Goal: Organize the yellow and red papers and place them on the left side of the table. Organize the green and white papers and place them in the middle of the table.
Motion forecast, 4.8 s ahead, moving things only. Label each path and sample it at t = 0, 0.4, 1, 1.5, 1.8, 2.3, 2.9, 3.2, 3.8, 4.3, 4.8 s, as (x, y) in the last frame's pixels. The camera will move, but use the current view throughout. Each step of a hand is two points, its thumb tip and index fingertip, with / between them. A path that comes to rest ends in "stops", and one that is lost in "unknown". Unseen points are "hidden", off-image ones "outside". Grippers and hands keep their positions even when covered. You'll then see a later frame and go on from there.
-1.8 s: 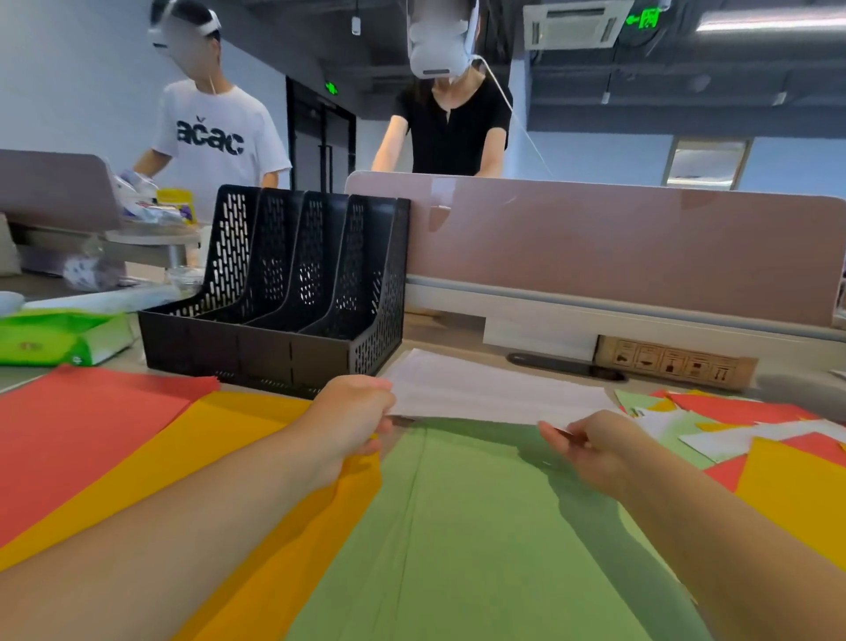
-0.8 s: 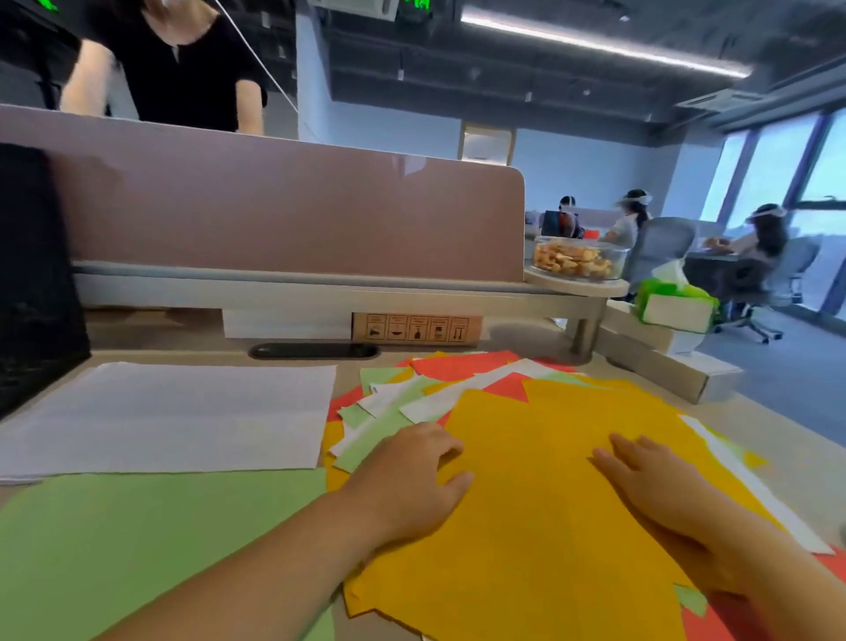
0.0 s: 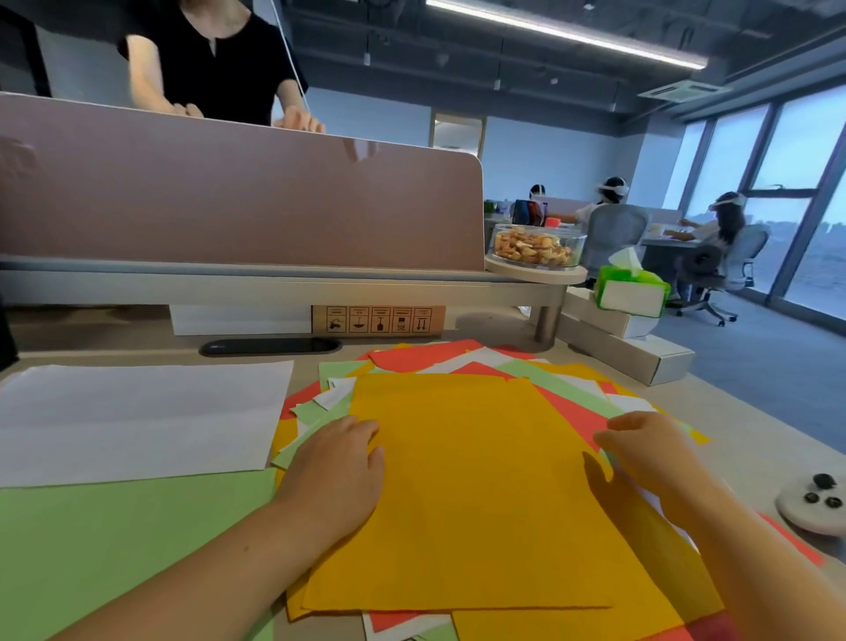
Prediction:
bunch of yellow paper sheets: (463, 489) (453, 493) (458, 504) (507, 446) (500, 475) (499, 495) (335, 431) outside outside outside outside
red paper sheet: (575, 416) (575, 416) (575, 416) (467, 255) (363, 426) (356, 474) (94, 375) outside hidden hidden hidden
left hand: (386, 431)/(383, 403) (390, 427)/(383, 404) (417, 450)/(402, 421) (402, 426)/(392, 401) (383, 411)/(383, 425) (391, 442)/(383, 446) (135, 365)/(164, 363) outside unknown
right hand: (594, 440)/(596, 432) (555, 443)/(562, 461) (528, 449)/(562, 462) (568, 431)/(551, 416) (562, 470)/(556, 467) (568, 463)/(568, 451) (408, 388)/(408, 397) (101, 424)/(107, 431) outside outside (51, 551)/(60, 546)

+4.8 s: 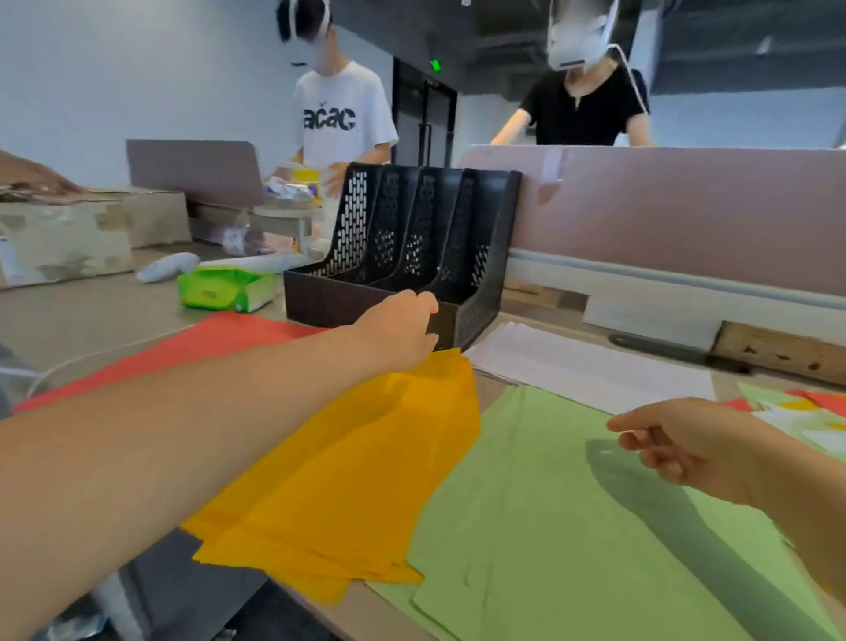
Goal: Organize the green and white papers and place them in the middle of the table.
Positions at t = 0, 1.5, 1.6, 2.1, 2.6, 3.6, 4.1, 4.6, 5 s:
yellow paper sheet: hidden outside outside outside outside outside (841, 389) outside outside
left hand: (437, 332)/(435, 304) outside outside outside outside (845, 462)/(842, 461) outside outside outside
right hand: (614, 436)/(609, 436) outside outside outside outside outside outside outside outside

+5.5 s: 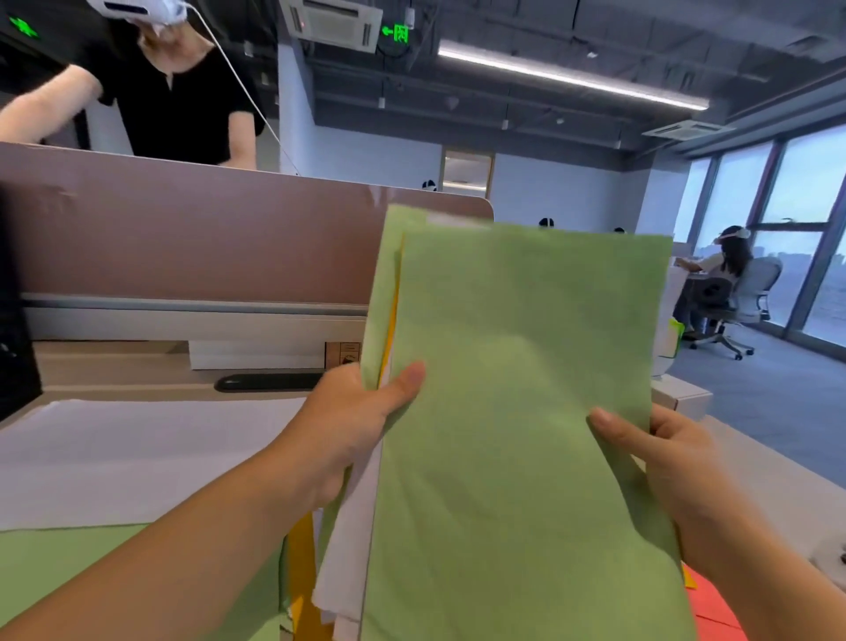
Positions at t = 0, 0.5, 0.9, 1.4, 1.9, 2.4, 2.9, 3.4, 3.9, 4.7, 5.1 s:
green paper sheet: (522, 443) (493, 458) (296, 537) (269, 565) (262, 518) (247, 607) (244, 555) (236, 618) outside outside outside
green paper sheet: (379, 297) (197, 441) hidden outside hidden outside hidden outside outside hidden hidden
bunch of white paper sheets: (350, 542) (326, 504) outside outside outside outside outside outside (384, 640) (548, 502) (512, 593)
yellow paper sheet: (390, 337) (373, 315) (373, 415) (397, 553) outside outside outside outside (473, 615) (710, 490) (490, 59)
left hand: (433, 370)/(431, 387) (361, 366)/(363, 376) (110, 496)/(118, 476) (41, 560)/(63, 563) outside/(25, 522) (24, 546)/(51, 547) outside/(47, 540) (24, 561)/(29, 584) outside outside/(177, 578) (201, 592)/(232, 513)
right hand: (590, 419)/(582, 420) (537, 431)/(529, 418) (310, 484)/(310, 494) (333, 521)/(337, 538) (345, 495)/(322, 486) (309, 505)/(312, 522) (331, 487)/(307, 501) (313, 491)/(297, 511) (359, 514)/(376, 509) (661, 400)/(646, 374) (707, 290)/(634, 285)

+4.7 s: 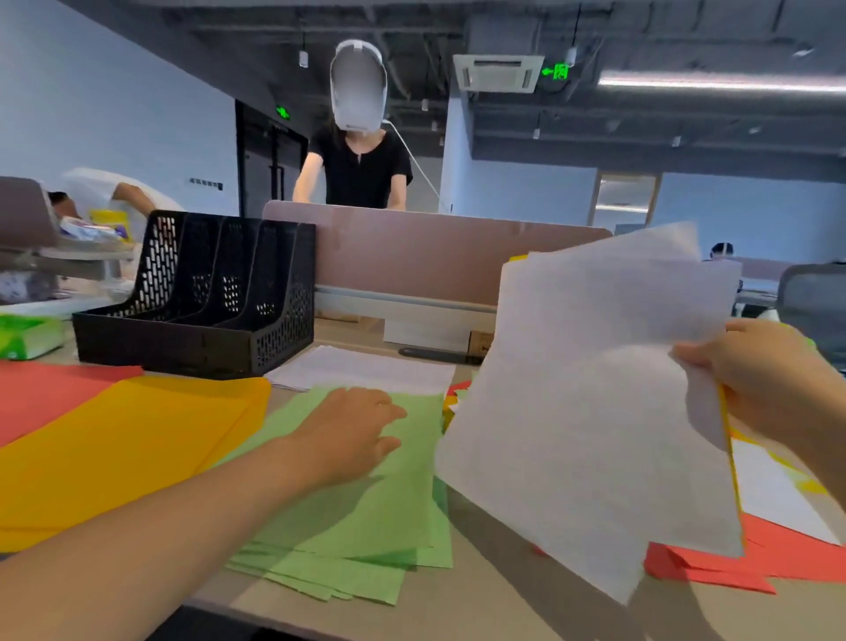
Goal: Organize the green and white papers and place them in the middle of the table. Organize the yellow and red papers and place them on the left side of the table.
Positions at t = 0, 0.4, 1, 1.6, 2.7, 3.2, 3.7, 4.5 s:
green paper sheet: (357, 482) (359, 462) stops
bunch of white paper sheets: (595, 403) (551, 389) (338, 441) (240, 462) (336, 322) (403, 348) (373, 363) (368, 373)
yellow paper sheet: (727, 430) (573, 178) (172, 352) (79, 456) (136, 409) stops
left hand: (403, 434)/(408, 402) (447, 357)/(452, 345) (144, 392)/(158, 413) (65, 431)/(60, 441) (260, 329)/(263, 317) (335, 352)/(342, 348) (323, 356)/(334, 361) (518, 388)/(524, 392)
right hand: (668, 350)/(665, 338) (646, 278)/(629, 279) (327, 564)/(326, 550) (268, 413)/(279, 415) (379, 345)/(380, 333) (439, 361)/(443, 366) (419, 355)/(425, 358) (666, 433)/(666, 426)

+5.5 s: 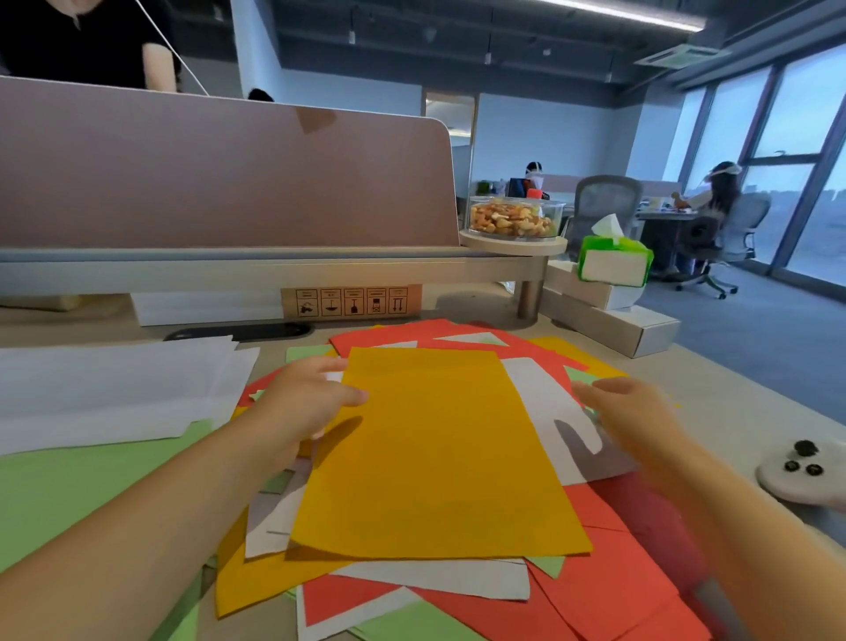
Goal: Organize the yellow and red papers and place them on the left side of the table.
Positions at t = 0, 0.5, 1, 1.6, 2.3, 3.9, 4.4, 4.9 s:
yellow paper sheet: (434, 449) (464, 478) (441, 438) (416, 430) (497, 491) (180, 459) hidden hidden
white paper sheet: (555, 416) (585, 404) (592, 370) (537, 412) (503, 359) outside hidden hidden
red paper sheet: (621, 542) (621, 542) (621, 542) (621, 542) (593, 380) hidden hidden hidden
left hand: (367, 389)/(354, 359) (367, 381)/(350, 394) (341, 407)/(344, 398) (334, 383)/(348, 372) (394, 404)/(402, 376) outside unknown
right hand: (567, 382)/(586, 386) (588, 413)/(598, 424) (636, 388)/(628, 403) (614, 387)/(637, 418) (550, 449)/(570, 456) (92, 442)/(103, 429) unknown

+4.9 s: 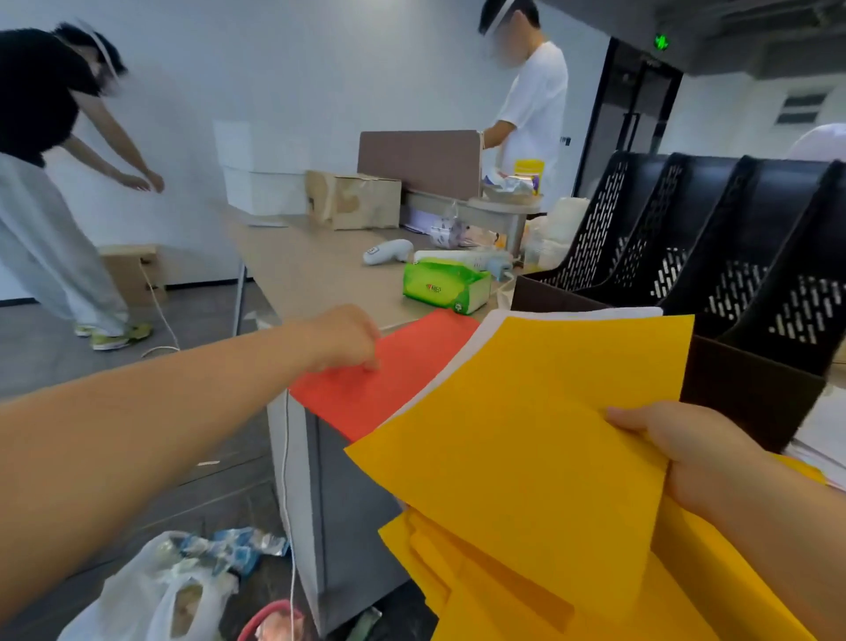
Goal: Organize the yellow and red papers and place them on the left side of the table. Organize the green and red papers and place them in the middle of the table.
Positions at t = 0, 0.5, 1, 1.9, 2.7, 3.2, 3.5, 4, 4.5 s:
yellow paper sheet: hidden hidden hidden outside (595, 492) (537, 438) (537, 438) hidden hidden
red paper sheet: (526, 371) (438, 358) (438, 358) (438, 358) (438, 358) (438, 358) hidden hidden hidden

